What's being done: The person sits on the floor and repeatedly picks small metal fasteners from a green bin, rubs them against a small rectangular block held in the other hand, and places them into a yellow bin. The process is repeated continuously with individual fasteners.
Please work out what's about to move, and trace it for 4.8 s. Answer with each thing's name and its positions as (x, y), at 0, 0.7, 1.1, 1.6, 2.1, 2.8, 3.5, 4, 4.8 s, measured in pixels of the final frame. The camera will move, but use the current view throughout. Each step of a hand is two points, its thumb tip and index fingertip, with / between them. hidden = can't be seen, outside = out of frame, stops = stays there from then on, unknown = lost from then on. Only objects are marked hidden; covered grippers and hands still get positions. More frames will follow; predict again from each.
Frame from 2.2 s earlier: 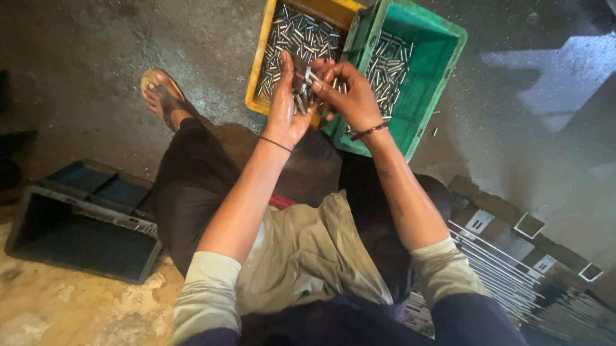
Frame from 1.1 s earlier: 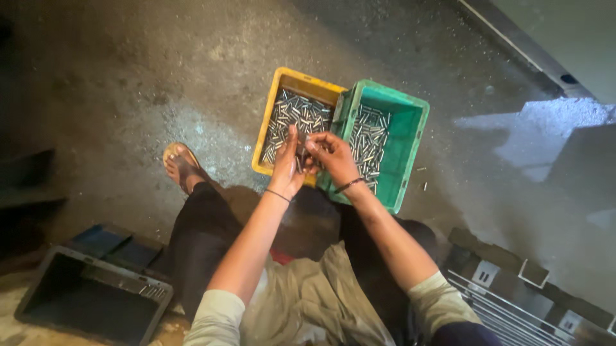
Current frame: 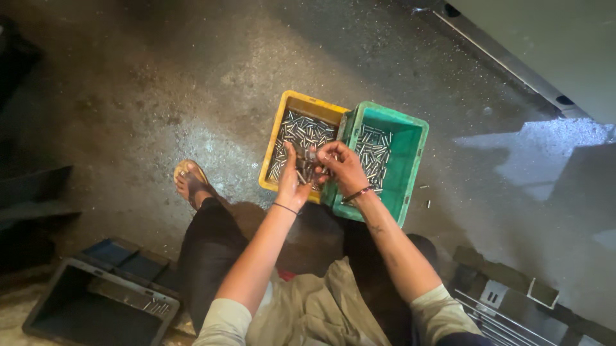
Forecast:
small rectangular metal gauge block: (304, 156) (302, 156) (306, 158) (307, 156) (303, 154) (307, 157) (291, 152) (304, 156) (291, 153)
left hand: (286, 146)/(311, 152) (284, 146)/(315, 149) (289, 147)/(314, 150) (291, 145)/(317, 150) (285, 145)/(317, 146) (288, 148)/(321, 150) (272, 147)/(303, 146) (286, 147)/(319, 149) (274, 149)/(305, 147)
right hand: (320, 153)/(319, 152) (318, 162)/(310, 154) (317, 168)/(313, 160) (318, 164)/(313, 161) (314, 162)/(323, 150) (318, 162)/(314, 157) (310, 181)/(310, 169) (316, 163)/(312, 158) (316, 180)/(311, 168)

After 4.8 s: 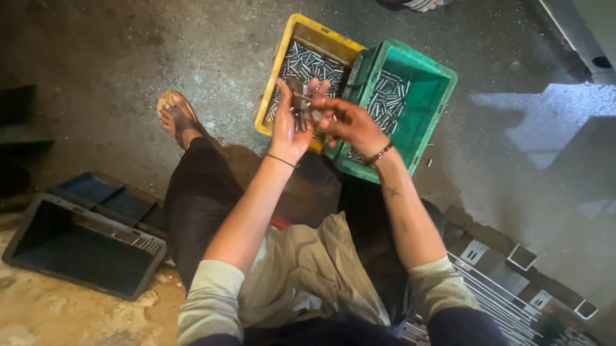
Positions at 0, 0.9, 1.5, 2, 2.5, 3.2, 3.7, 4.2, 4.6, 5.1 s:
small rectangular metal gauge block: (297, 90) (319, 101) (320, 101) (308, 94) (309, 95) (318, 100) (309, 97) stops
first handful of metal pins: (302, 115) (314, 123) (315, 123) (306, 119) (306, 119) (315, 123) (306, 122) stops
left hand: (277, 83)/(314, 84) (302, 86)/(334, 92) (301, 85)/(335, 92) (288, 84)/(325, 86) (288, 84)/(324, 89) (299, 85)/(334, 91) (288, 84)/(327, 84) (292, 85)/(330, 88) (297, 87)/(330, 95) (294, 84)/(328, 84)
right hand: (323, 126)/(318, 111) (333, 106)/(327, 100) (340, 99)/(329, 104) (318, 117)/(323, 112) (327, 112)/(322, 112) (332, 101)/(324, 100) (318, 115)/(323, 108) (327, 114)/(326, 106) (330, 113)/(326, 111) (319, 116)/(325, 102)

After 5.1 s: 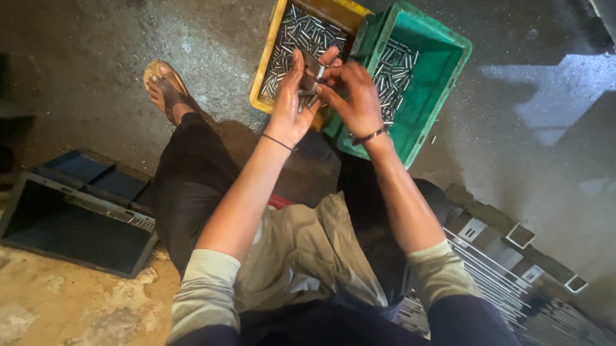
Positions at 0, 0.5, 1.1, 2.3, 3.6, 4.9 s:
left hand: (293, 54)/(331, 55) (299, 55)/(336, 58) (296, 57)/(324, 61) (298, 59)/(332, 66) (300, 58)/(332, 68) (295, 60)/(325, 68)
right hand: (320, 92)/(327, 75) (328, 82)/(325, 74) (310, 111)/(318, 95) (335, 82)/(328, 74) stops

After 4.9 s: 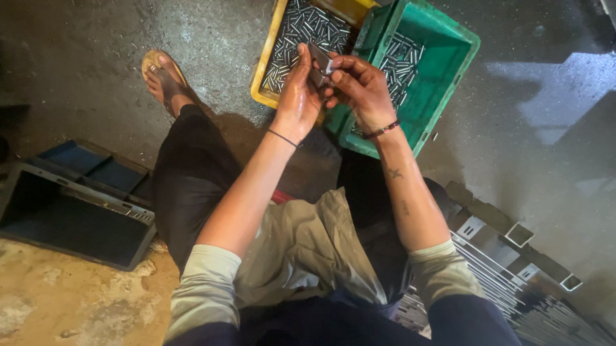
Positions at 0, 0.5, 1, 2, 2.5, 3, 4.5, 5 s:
small rectangular metal gauge block: (320, 63) (318, 60) (320, 60) (313, 56) (321, 62) (298, 52) (317, 38) (310, 33)
first handful of metal pins: hidden (350, 86) hidden hidden hidden (337, 74) hidden hidden
left hand: (300, 51)/(329, 60) (296, 45)/(329, 52) (298, 45)/(335, 49) (289, 45)/(320, 41) (299, 50)/(336, 53) (276, 46)/(293, 51) (309, 42)/(321, 43) (303, 40)/(315, 39)
right hand: (336, 74)/(331, 63) (366, 66)/(351, 74) (343, 78)/(340, 66) (338, 76)/(339, 64) (340, 72)/(338, 63) (348, 65)/(342, 54) (354, 121)/(370, 89) (348, 120)/(369, 88)

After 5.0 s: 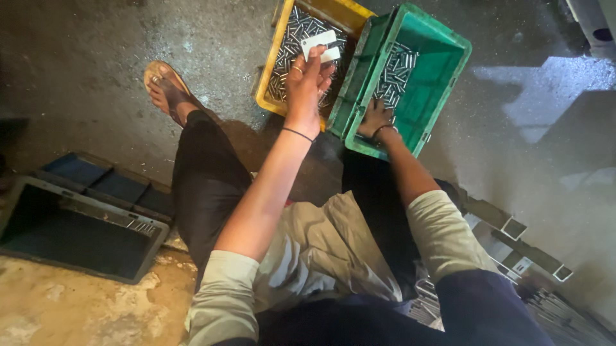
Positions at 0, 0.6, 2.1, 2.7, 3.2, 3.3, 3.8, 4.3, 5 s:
small rectangular metal gauge block: (321, 46) (318, 47) (321, 50) (343, 54) (328, 58) (324, 59) (314, 59) (310, 60) (306, 64)
second handful of metal pins: hidden hidden (429, 102) (406, 92) (331, 83) (326, 84) (316, 84) (309, 87) (306, 84)
left hand: (315, 53)/(324, 52) (313, 52)/(321, 50) (315, 58)/(322, 53) (331, 62)/(342, 57) (311, 63)/(328, 60) (308, 60)/(327, 62) (299, 59)/(310, 60) (297, 62)/(314, 62) (291, 64)/(312, 65)
right hand: (350, 128)/(369, 96) (356, 111)/(371, 92) (452, 97)/(440, 88) (439, 74)/(424, 79) (377, 82)/(359, 84) (370, 89)/(352, 88) (366, 72)/(367, 65) (323, 99)/(330, 73) (322, 97)/(329, 80)

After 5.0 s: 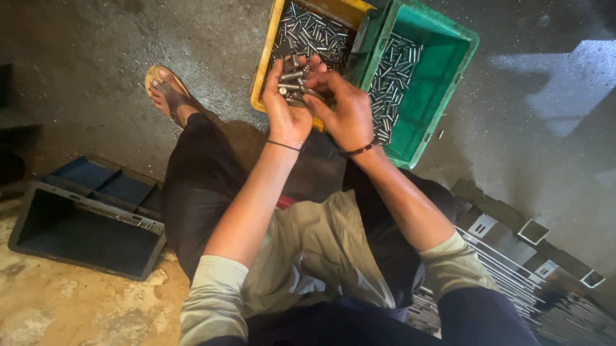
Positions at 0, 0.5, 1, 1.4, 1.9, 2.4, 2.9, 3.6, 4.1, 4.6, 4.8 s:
small rectangular metal gauge block: (292, 63) (310, 66) (298, 60) (300, 62) (304, 64) (302, 65) (309, 67) (304, 65) (307, 65) (303, 65) (302, 65)
second handful of metal pins: (294, 85) (310, 89) (305, 86) (305, 89) (308, 89) (306, 92) (311, 95) (305, 88) stops
left hand: (277, 64)/(298, 64) (290, 58)/(317, 64) (277, 56)/(304, 62) (282, 56)/(309, 63) (285, 59)/(316, 65) (281, 59)/(311, 63) (290, 64)/(316, 65) (281, 60)/(312, 57) (284, 61)/(315, 65) (278, 61)/(317, 64) (278, 56)/(314, 55)
right hand: (307, 98)/(313, 81) (330, 82)/(332, 70) (335, 82)/(334, 72) (335, 81)/(330, 64) (343, 71)/(334, 73) (327, 82)/(332, 69) (332, 77)/(325, 67) (302, 99)/(313, 86) (333, 78)/(329, 65) (340, 69)/(330, 82) (304, 104)/(315, 77)

